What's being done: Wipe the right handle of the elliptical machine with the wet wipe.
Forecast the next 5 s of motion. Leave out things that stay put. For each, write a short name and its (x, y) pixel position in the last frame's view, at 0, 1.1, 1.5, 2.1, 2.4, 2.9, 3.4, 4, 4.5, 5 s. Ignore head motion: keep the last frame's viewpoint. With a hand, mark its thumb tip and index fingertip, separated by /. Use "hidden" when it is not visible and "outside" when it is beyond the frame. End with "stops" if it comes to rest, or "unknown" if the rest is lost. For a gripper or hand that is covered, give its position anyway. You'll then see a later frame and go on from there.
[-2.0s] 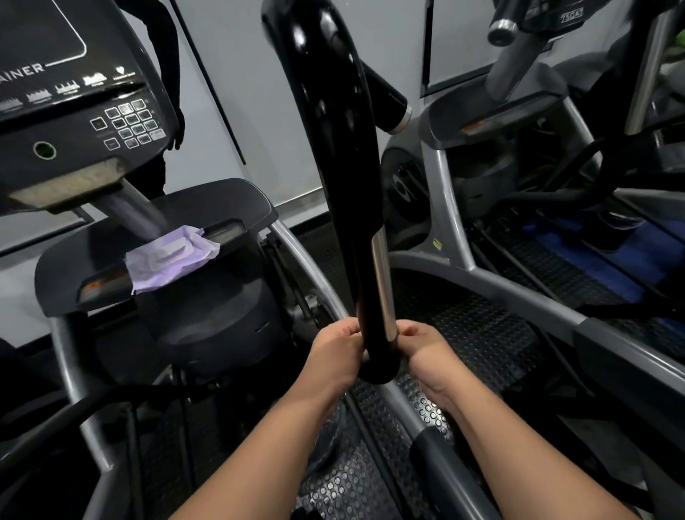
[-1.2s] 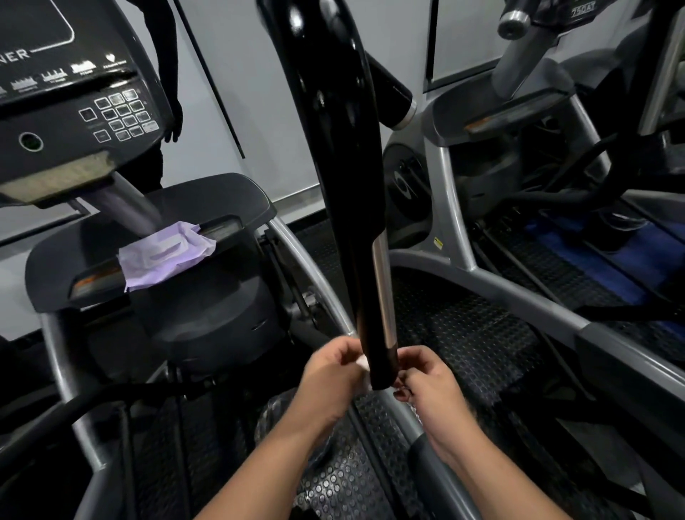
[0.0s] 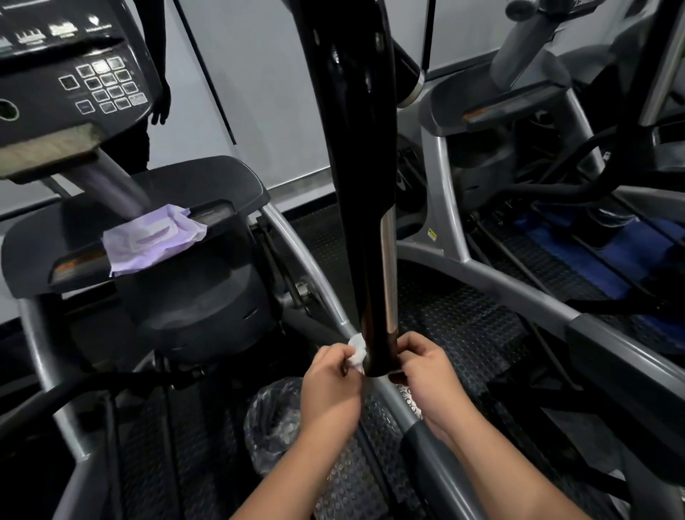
white wet wipe: (358, 352) (361, 342) (353, 339) (351, 325) (335, 323) (320, 316) (294, 316) (321, 308) (297, 315) (311, 340)
left hand: (355, 371)/(368, 359) (361, 347)/(355, 356) (347, 352)/(349, 355) (340, 336)/(344, 335) (323, 336)/(330, 335) (312, 327)/(319, 324) (293, 323)/(296, 321) (310, 320)/(319, 316) (297, 318)/(295, 320) (327, 356)/(320, 343)
right hand: (397, 365)/(386, 364) (394, 353)/(376, 348) (369, 387)/(364, 383) (334, 352)/(339, 328) (337, 342)/(341, 327) (338, 335)/(343, 322) (330, 332)/(336, 324) stops

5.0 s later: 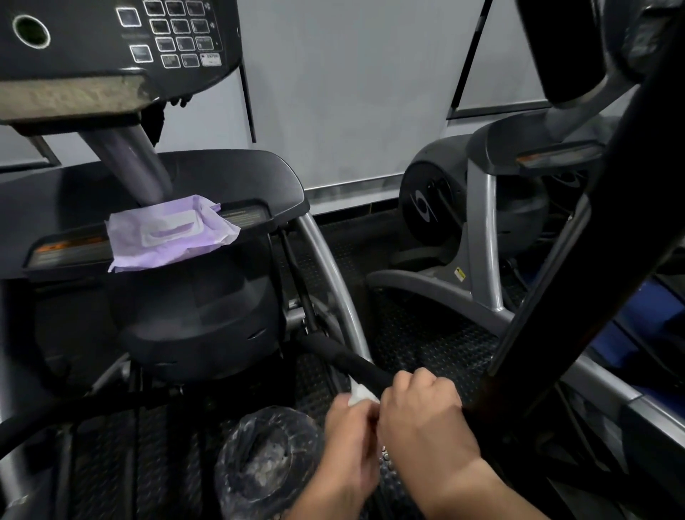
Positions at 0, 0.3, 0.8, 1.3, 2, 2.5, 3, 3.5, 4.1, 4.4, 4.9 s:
white wet wipe: (360, 393) (349, 381) (363, 399) (357, 375) (351, 347) (392, 351) (428, 369) (407, 355) (419, 368) (378, 350) (366, 344)
left hand: (378, 417)/(372, 399) (367, 403)/(357, 392) (390, 408)/(386, 408) (407, 392)/(401, 391) (344, 354)/(349, 348) (385, 359)/(391, 355) (336, 359)/(357, 356) (333, 360)/(357, 359) (337, 361)/(355, 353) (337, 366)/(357, 355) (329, 364)/(353, 360)
right hand: (399, 396)/(400, 386) (392, 385)/(394, 374) (394, 387)/(393, 386) (398, 389)/(393, 384) (395, 383)/(393, 376) (392, 371)/(390, 356) (395, 381)/(389, 373) (369, 379)/(366, 370) (392, 390)/(397, 372) (362, 377)/(363, 352) (354, 369)/(351, 351)

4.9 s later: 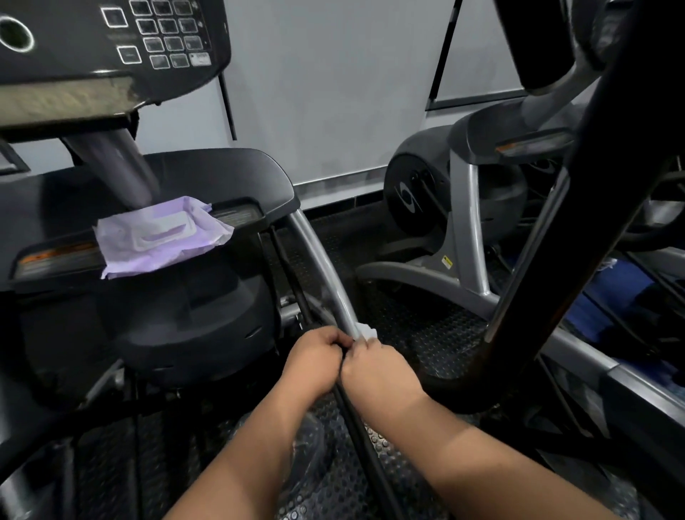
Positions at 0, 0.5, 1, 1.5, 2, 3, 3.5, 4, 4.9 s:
white wet wipe: (366, 333) (374, 334) (378, 334) (382, 334) (348, 324) (342, 323) (339, 322) (355, 327) (284, 352)
left hand: (331, 355)/(353, 350) (344, 358)/(364, 348) (334, 356)/(359, 342) (372, 359)/(382, 363) (333, 342)/(346, 342) (352, 382)/(350, 374) (336, 341)/(349, 336) (331, 331)/(338, 340) (260, 358)/(271, 353)
right hand: (357, 358)/(351, 341) (370, 355)/(365, 339) (369, 342)/(357, 333) (388, 347)/(381, 329) (391, 360)/(382, 350) (375, 356)/(368, 351) (384, 360)/(371, 348) (383, 360)/(373, 349) (294, 353)/(289, 355)

